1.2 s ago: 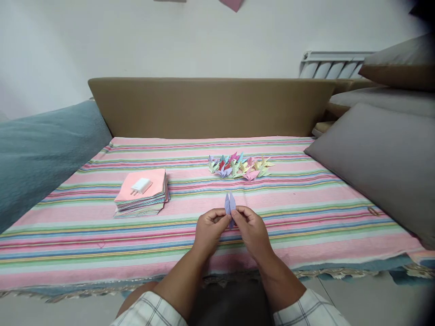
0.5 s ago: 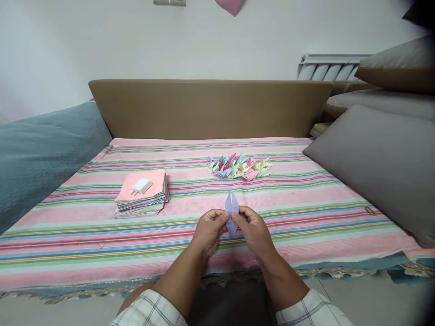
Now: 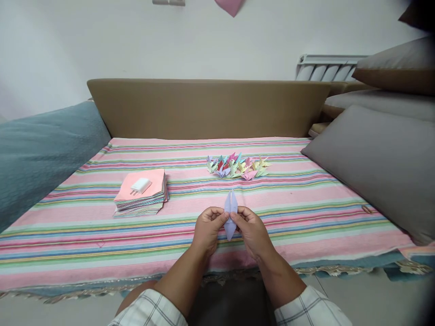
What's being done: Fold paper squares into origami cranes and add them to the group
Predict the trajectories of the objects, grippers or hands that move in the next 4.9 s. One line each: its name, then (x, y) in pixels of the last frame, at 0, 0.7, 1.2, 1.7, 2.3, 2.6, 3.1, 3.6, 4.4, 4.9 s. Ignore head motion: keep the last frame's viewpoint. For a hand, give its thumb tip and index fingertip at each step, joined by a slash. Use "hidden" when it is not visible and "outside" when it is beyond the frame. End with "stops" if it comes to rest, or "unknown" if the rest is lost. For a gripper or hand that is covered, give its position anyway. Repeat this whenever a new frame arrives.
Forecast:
lavender origami paper: (230, 215) (228, 220) (230, 221) (233, 224) (233, 230) (234, 232) (235, 233) (235, 235) (234, 225) (238, 218)
left hand: (231, 214)/(224, 214) (230, 214)/(225, 219) (234, 220)/(229, 221) (237, 223)/(229, 228) (240, 225)/(230, 232) (241, 227)/(230, 234) (242, 228)/(230, 236) (243, 230)/(231, 237) (241, 226)/(229, 234) (243, 232)/(232, 242)
right hand: (231, 212)/(230, 213) (229, 217)/(229, 216) (233, 216)/(234, 219) (233, 217)/(233, 220) (233, 215)/(235, 220) (235, 213)/(237, 219) (234, 212)/(236, 219) (240, 207)/(240, 214) (233, 215)/(243, 224) (237, 209)/(242, 218)

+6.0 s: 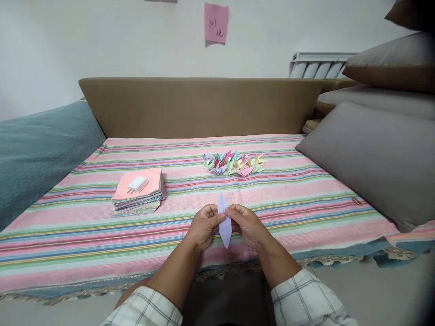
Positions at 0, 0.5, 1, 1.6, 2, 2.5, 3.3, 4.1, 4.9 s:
left hand: (227, 215)/(221, 212) (223, 215)/(215, 220) (218, 220)/(217, 219) (220, 241)/(219, 221) (217, 229)/(221, 223) (217, 225)/(218, 226) (217, 221)/(213, 225) (218, 221)/(216, 218) (217, 220)/(215, 213)
right hand: (227, 210)/(228, 216) (221, 218)/(228, 217) (227, 221)/(221, 222) (228, 229)/(219, 222) (227, 229)/(218, 224) (226, 230)/(222, 225) (224, 219)/(228, 227) (224, 220)/(220, 214) (223, 215)/(223, 218)

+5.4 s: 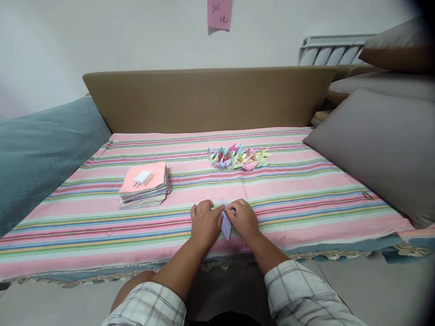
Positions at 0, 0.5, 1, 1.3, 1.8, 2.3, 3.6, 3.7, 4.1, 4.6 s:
lavender origami paper: (225, 222) (226, 221) (225, 219) (225, 218) (225, 223) (229, 219) (231, 209) (231, 206) (221, 211) (220, 223)
left hand: (220, 216)/(225, 206) (221, 215)/(223, 204) (220, 215)/(220, 203) (227, 214)/(218, 199) (232, 216)/(224, 218) (234, 218)/(228, 219) (226, 213)/(230, 208) (224, 212)/(228, 209) (226, 208)/(220, 214) (217, 215)/(212, 220)
right hand: (227, 207)/(228, 211) (229, 213)/(226, 207) (229, 213)/(227, 206) (227, 210)/(230, 200) (228, 209)/(226, 205) (231, 202)/(237, 211) (236, 199)/(237, 206) (239, 200)/(233, 204) (227, 205)/(227, 198) (224, 215)/(222, 210)

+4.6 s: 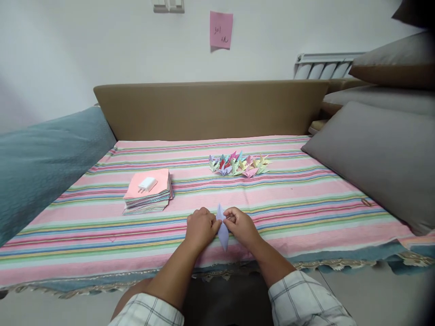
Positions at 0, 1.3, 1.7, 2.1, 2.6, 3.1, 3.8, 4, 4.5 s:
lavender origami paper: (222, 228) (224, 226) (224, 221) (223, 216) stops
left hand: (219, 221)/(214, 226) (226, 238)/(224, 225) (222, 228)/(223, 228) (223, 225)/(219, 229) (221, 222)/(216, 225) (220, 222)/(217, 224) (219, 220)/(219, 213) stops
right hand: (225, 220)/(223, 215) (231, 229)/(224, 224) (229, 238)/(223, 225) (226, 225)/(227, 226) (226, 220)/(228, 224) (226, 220)/(229, 223) (225, 220)/(226, 216) (225, 220)/(223, 214) (227, 218)/(223, 214)

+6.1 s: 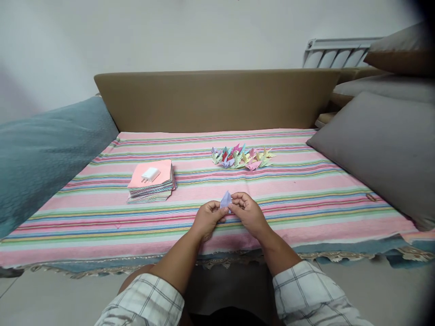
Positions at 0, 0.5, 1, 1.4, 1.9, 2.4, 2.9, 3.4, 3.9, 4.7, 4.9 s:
lavender origami paper: (226, 201) (221, 201) (221, 200) (228, 201) (228, 203) (227, 201) (230, 202) (229, 202) (226, 205) (226, 211) (225, 208)
left hand: (231, 209)/(225, 209) (225, 207)/(226, 209) (225, 206)/(223, 209) (230, 212)/(229, 209) (230, 211)/(226, 212) (229, 208)/(223, 212) (226, 205)/(224, 198) (230, 208)/(224, 209) (230, 212)/(224, 209) stops
right hand: (229, 205)/(231, 198) (227, 208)/(225, 205) (229, 207)/(226, 207) (231, 203)/(229, 206) (231, 205)/(228, 206) (228, 208)/(227, 206) (230, 206)/(229, 207) (228, 206)/(229, 209) (230, 208)/(230, 206) (230, 215)/(228, 203) (229, 216)/(227, 204)

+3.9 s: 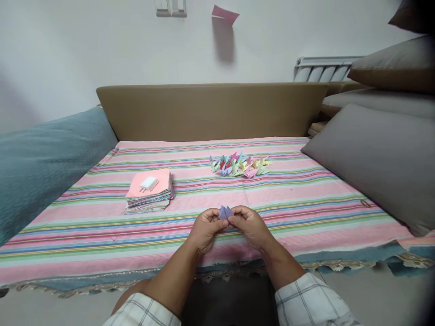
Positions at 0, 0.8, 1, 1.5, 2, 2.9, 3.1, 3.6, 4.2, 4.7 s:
lavender origami paper: (225, 214) (225, 220) (225, 217) (224, 217) (225, 221) (224, 224) (223, 222) (220, 220) stops

